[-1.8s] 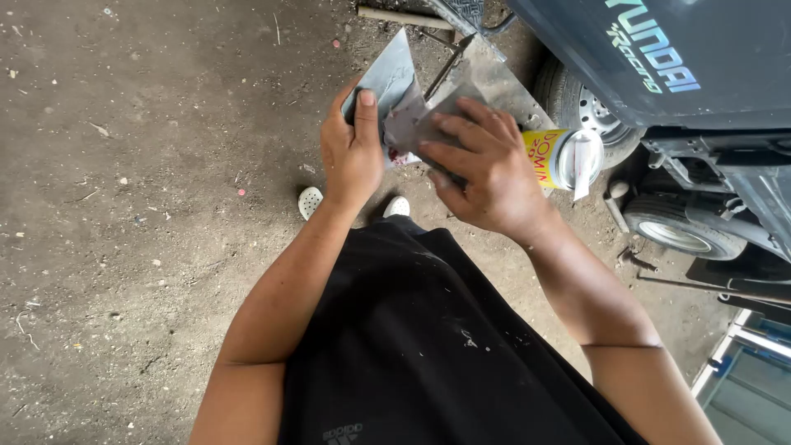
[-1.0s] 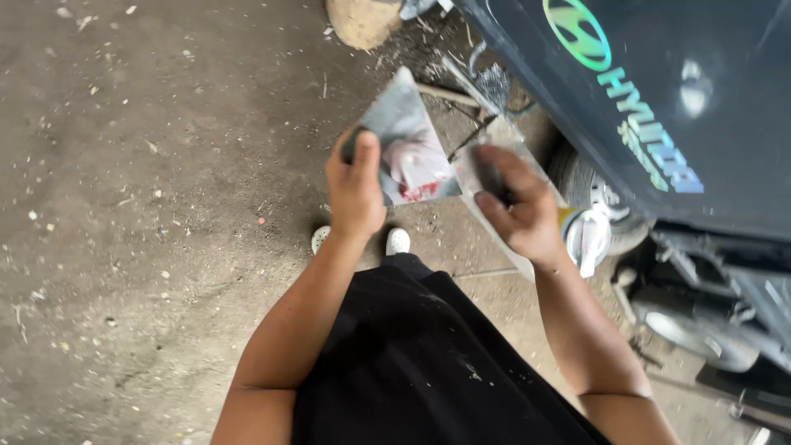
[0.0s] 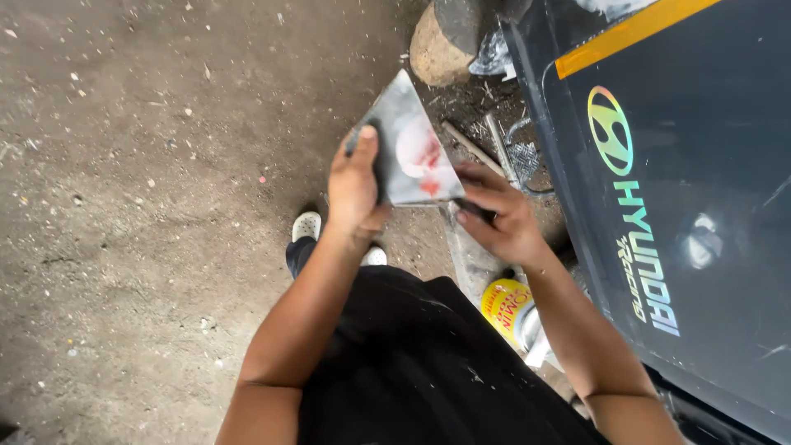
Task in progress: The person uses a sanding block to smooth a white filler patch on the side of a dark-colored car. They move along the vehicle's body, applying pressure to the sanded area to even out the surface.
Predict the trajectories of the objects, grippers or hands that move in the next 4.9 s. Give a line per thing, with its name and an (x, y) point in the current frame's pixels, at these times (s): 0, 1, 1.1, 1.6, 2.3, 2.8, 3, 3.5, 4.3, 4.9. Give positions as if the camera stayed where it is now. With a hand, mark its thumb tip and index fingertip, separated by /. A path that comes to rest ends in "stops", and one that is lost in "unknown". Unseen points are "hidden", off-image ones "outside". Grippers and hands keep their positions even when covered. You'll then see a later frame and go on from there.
large metal putty spreader with pink filler: (408, 146) (333, 141) (321, 145) (269, 140) (183, 88) (215, 105) (204, 113) (210, 128) (232, 130) (204, 117)
smaller metal putty spreader: (470, 205) (365, 164) (354, 160) (326, 176) (215, 141) (257, 145) (230, 134) (218, 147) (316, 124) (241, 152)
left hand: (369, 128)/(383, 122) (310, 143)/(322, 136) (298, 139)/(310, 131) (220, 122)/(243, 118) (153, 101)/(167, 83) (173, 100)/(193, 95) (167, 115)/(185, 101) (176, 136)/(194, 124) (186, 141)/(195, 124) (172, 130)/(171, 108)
right hand: (458, 216)/(454, 189) (362, 215)/(347, 189) (355, 204)/(342, 172) (319, 199)/(303, 162) (223, 205)/(202, 180) (256, 193)/(231, 163) (235, 183)/(215, 149) (224, 200)/(200, 167) (323, 154)/(305, 106) (271, 215)/(246, 192)

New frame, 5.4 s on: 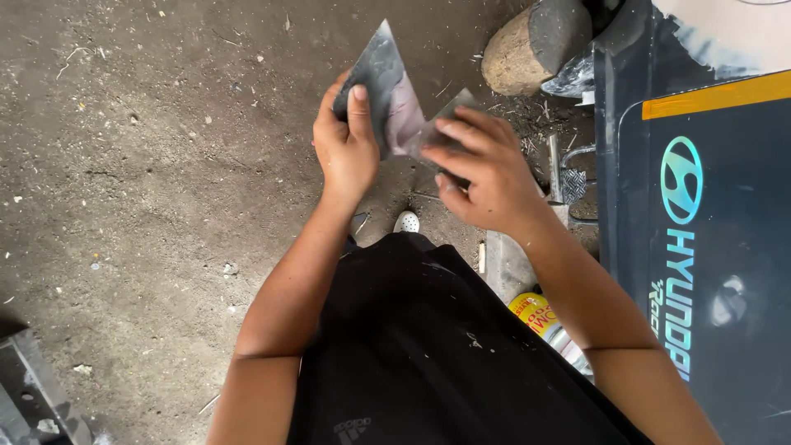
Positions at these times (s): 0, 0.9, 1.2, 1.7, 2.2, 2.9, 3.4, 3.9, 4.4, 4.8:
large metal putty spreader with pink filler: (387, 91) (389, 97) (401, 111) (427, 83) (405, 93) (401, 86) (406, 97) (408, 106) (433, 73) (404, 80)
smaller metal putty spreader: (450, 133) (431, 128) (459, 131) (446, 131) (477, 126) (461, 99) (449, 105) (464, 123) (463, 96) (465, 113)
left hand: (360, 91)/(358, 78) (367, 99)/(369, 88) (358, 92)/(370, 82) (414, 95)/(416, 71) (367, 75)/(376, 65) (378, 88)/(376, 71) (379, 99)/(381, 89) (369, 91)/(380, 77) (415, 103)/(415, 73) (378, 88)/(377, 72)
right hand: (443, 175)/(428, 153) (423, 177)/(408, 148) (458, 153)/(447, 113) (436, 173)/(424, 145) (474, 150)/(462, 113) (451, 152)/(443, 123) (438, 162)/(429, 137) (469, 152)/(459, 117) (450, 148)/(443, 120) (466, 170)/(461, 139)

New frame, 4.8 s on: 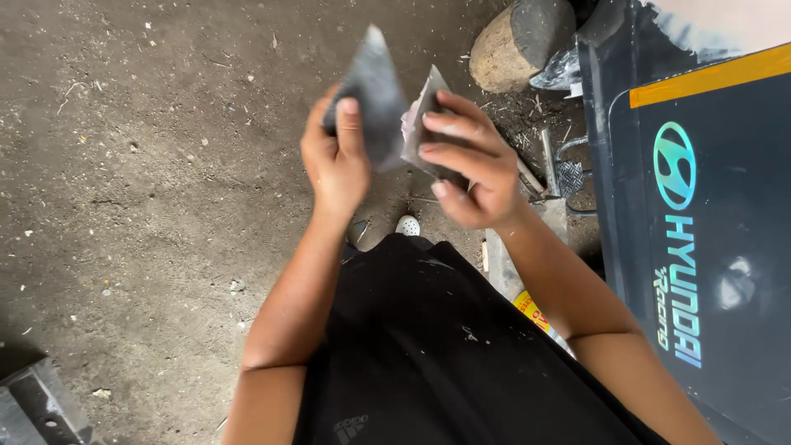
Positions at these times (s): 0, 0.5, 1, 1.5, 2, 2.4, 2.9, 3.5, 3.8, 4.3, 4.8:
large metal putty spreader with pink filler: (372, 96) (367, 87) (366, 112) (370, 90) (375, 110) (379, 99) (388, 105) (380, 114) (423, 103) (415, 119) (389, 102)
smaller metal putty spreader: (429, 126) (408, 146) (446, 132) (413, 156) (460, 121) (428, 135) (435, 121) (458, 156) (461, 120) (468, 154) (454, 125)
left hand: (347, 106)/(346, 90) (340, 105)/(334, 82) (324, 103)/(338, 95) (347, 116)/(343, 82) (334, 101)/(342, 92) (356, 106)/(357, 92) (371, 110)/(372, 97) (342, 105)/(358, 95) (409, 128)/(409, 101) (376, 101)/(381, 91) (371, 100)/(370, 89)
right hand: (436, 180)/(427, 151) (408, 199)/(393, 176) (448, 164)/(435, 134) (412, 203)/(397, 185) (458, 153)/(453, 117) (427, 187)/(410, 162) (433, 175)/(420, 156) (453, 186)/(442, 159) (445, 167)/(431, 142) (467, 188)/(458, 151) (451, 170)/(437, 145)

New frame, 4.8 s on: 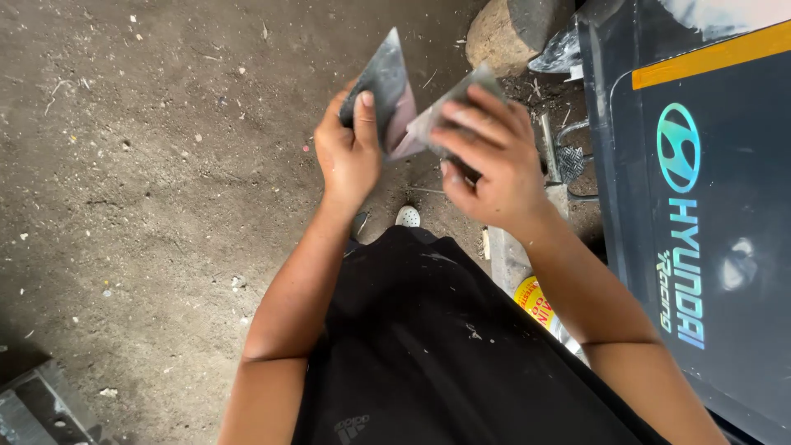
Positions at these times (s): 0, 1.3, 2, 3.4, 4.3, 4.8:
large metal putty spreader with pink filler: (386, 94) (403, 101) (360, 67) outside outside outside
smaller metal putty spreader: (455, 116) (477, 105) (435, 105) outside outside outside
left hand: (367, 93)/(366, 81) (370, 106)/(373, 97) (318, 45)/(336, 42) outside outside outside
right hand: (452, 163)/(438, 138) (473, 138)/(470, 96) (431, 148)/(419, 118) outside outside outside

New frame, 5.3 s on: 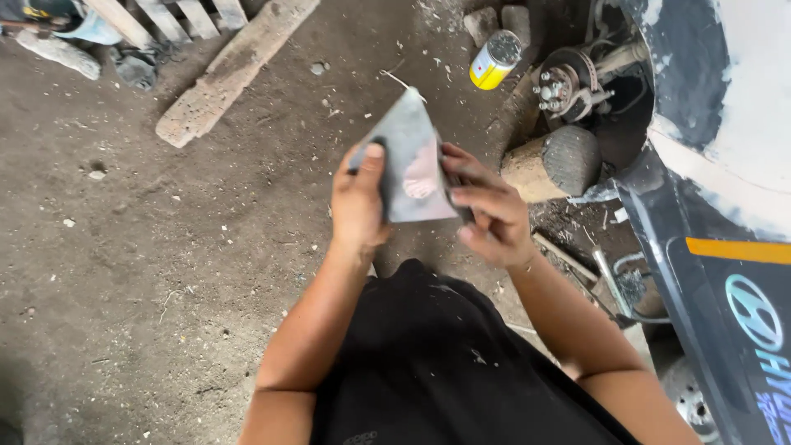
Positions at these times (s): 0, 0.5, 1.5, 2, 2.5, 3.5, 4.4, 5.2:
large metal putty spreader with pink filler: (408, 158) (406, 116) outside outside outside outside outside outside
smaller metal putty spreader: (452, 183) (428, 148) outside outside outside outside outside outside
left hand: (373, 143)/(378, 133) (393, 137)/(393, 114) outside outside outside outside outside outside
right hand: (457, 231)/(450, 198) (429, 196)/(412, 170) outside outside outside outside outside outside

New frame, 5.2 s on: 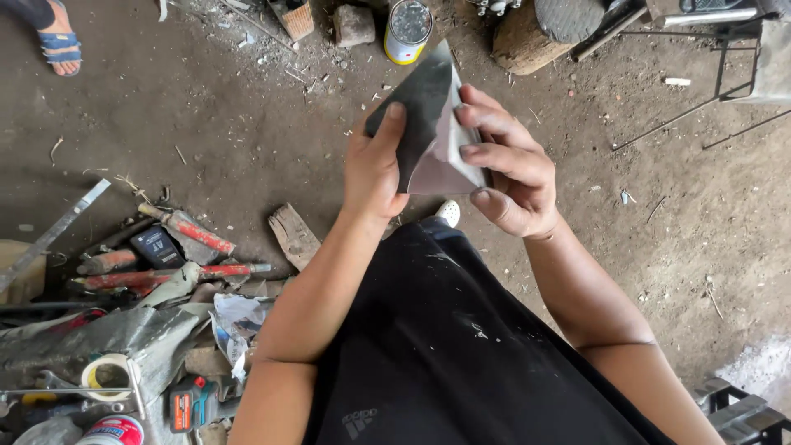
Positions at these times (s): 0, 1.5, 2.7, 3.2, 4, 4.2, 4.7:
large metal putty spreader with pink filler: (426, 126) outside (361, 69) (335, 84) (293, 20) (292, 4) outside
smaller metal putty spreader: (465, 136) outside (378, 3) (213, 55) outside outside outside
left hand: (391, 108)/(404, 95) outside (331, 13)/(356, 35) (198, 53)/(207, 42) outside outside outside
right hand: (477, 196)/(464, 159) outside (316, 80)/(340, 85) (336, 117)/(342, 112) (288, 40)/(305, 33) (288, 18)/(309, 13) outside

